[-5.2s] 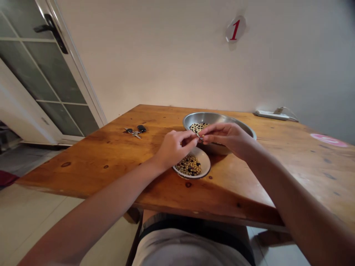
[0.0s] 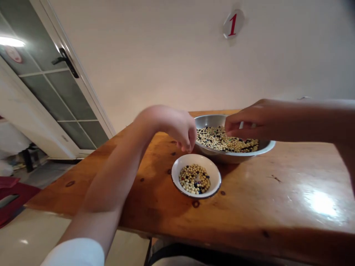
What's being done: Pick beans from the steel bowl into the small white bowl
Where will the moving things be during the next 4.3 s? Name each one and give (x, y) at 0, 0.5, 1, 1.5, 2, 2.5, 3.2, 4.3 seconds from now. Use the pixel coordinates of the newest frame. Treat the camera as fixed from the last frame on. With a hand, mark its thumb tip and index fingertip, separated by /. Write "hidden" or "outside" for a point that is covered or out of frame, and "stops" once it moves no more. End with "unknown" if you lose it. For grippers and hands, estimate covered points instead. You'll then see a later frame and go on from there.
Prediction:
yellow soybean: hidden hidden hidden hidden hidden (221, 88) (219, 90) (232, 96)
left hand: (187, 148)/(188, 151) (182, 167)/(183, 166) (191, 159)/(194, 163) (197, 144)/(197, 140) (196, 140)/(197, 136) (198, 137)/(198, 131) (201, 134)/(201, 131) (200, 137)/(199, 135)

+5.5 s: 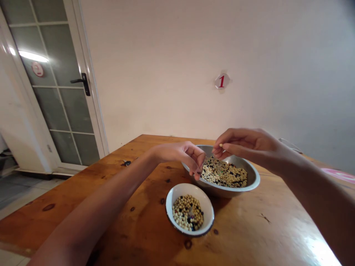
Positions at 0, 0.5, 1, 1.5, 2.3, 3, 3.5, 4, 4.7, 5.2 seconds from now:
yellow soybean: (221, 146) (219, 154) (207, 159) (202, 158) hidden hidden hidden hidden hidden hidden
left hand: (199, 175)/(198, 172) (200, 175)/(198, 173) (201, 176)/(201, 172) (199, 180)/(201, 178) (190, 189)/(193, 190) (194, 181)/(196, 190) (192, 188)/(195, 195) (185, 198)/(189, 205) (191, 198)/(194, 204) (191, 194)/(193, 202)
right hand: (220, 148)/(216, 152) (218, 157)/(217, 159) (207, 166)/(204, 162) (203, 160)/(204, 161) (195, 177)/(195, 178) (197, 167)/(197, 168) (223, 184)/(215, 186) (213, 174)/(208, 173) (201, 169)/(199, 167) (201, 174)/(199, 170)

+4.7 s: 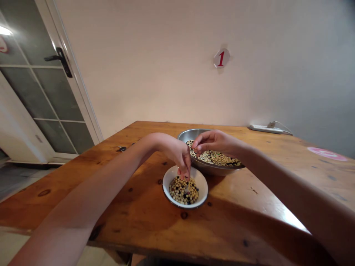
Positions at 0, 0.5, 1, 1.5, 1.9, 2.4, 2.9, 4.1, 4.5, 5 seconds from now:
yellow soybean: (197, 151) (195, 155) (195, 155) (194, 157) (193, 158) hidden hidden hidden hidden hidden
left hand: (186, 177)/(189, 182) (186, 173)/(188, 180) (188, 173)/(188, 179) (188, 173)/(187, 179) (189, 173)/(188, 178) (193, 174)/(192, 177) (194, 170)/(192, 178) stops
right hand: (196, 150)/(194, 148) (196, 154)/(194, 151) (195, 156)/(194, 153) (195, 157)/(192, 155) (194, 158)/(192, 156) (194, 162)/(193, 161) (202, 151)/(200, 153) (194, 156)/(190, 155) (195, 155)/(193, 154) (195, 159)/(191, 157)

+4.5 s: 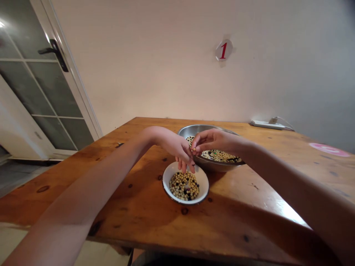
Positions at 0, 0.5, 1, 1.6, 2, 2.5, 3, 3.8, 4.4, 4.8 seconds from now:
right hand: (195, 151)/(193, 149) (195, 155)/(191, 153) (198, 153)/(194, 154) (198, 152)/(194, 155) (198, 152)/(194, 156) (198, 152)/(194, 157) (199, 151)/(195, 154) (198, 152)/(196, 156) (213, 156)/(210, 164) (202, 148)/(198, 148)

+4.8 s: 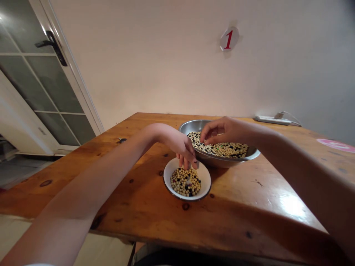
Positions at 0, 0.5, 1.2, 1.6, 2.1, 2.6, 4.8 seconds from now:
left hand: (196, 165)/(197, 170) (195, 166)/(196, 171) (196, 167)/(195, 173) (199, 167)/(196, 174) (195, 168)/(194, 173) (196, 168)/(194, 173) (198, 167)/(198, 178)
right hand: (204, 144)/(200, 143) (200, 145)/(196, 149) (196, 146)/(194, 153) (196, 147)/(193, 153) (195, 147)/(193, 153) (194, 146)/(192, 152) (213, 150)/(210, 154)

